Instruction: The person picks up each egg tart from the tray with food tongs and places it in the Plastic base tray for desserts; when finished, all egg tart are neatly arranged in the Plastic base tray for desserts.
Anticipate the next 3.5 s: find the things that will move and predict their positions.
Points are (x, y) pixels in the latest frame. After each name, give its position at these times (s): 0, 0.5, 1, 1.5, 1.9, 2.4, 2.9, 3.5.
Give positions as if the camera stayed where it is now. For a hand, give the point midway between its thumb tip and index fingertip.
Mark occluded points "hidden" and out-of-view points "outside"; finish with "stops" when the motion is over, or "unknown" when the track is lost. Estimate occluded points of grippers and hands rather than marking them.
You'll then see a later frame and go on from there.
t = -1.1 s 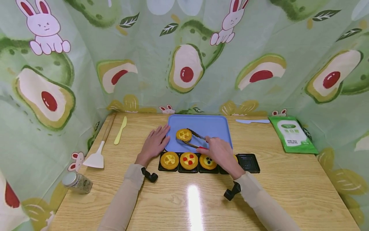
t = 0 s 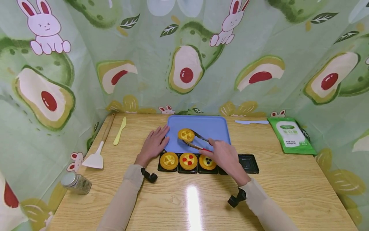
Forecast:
metal food tongs with red handles: (201, 144) (210, 148) (225, 151) (249, 159) (262, 169) (265, 176) (266, 175) (271, 163)
egg tart with yellow fruit topping: (186, 135) (193, 137) (210, 138) (233, 143) (246, 152) (249, 159) stops
right hand: (204, 147) (213, 152) (230, 160) (250, 164) (263, 178) (266, 183) (268, 178) (270, 170)

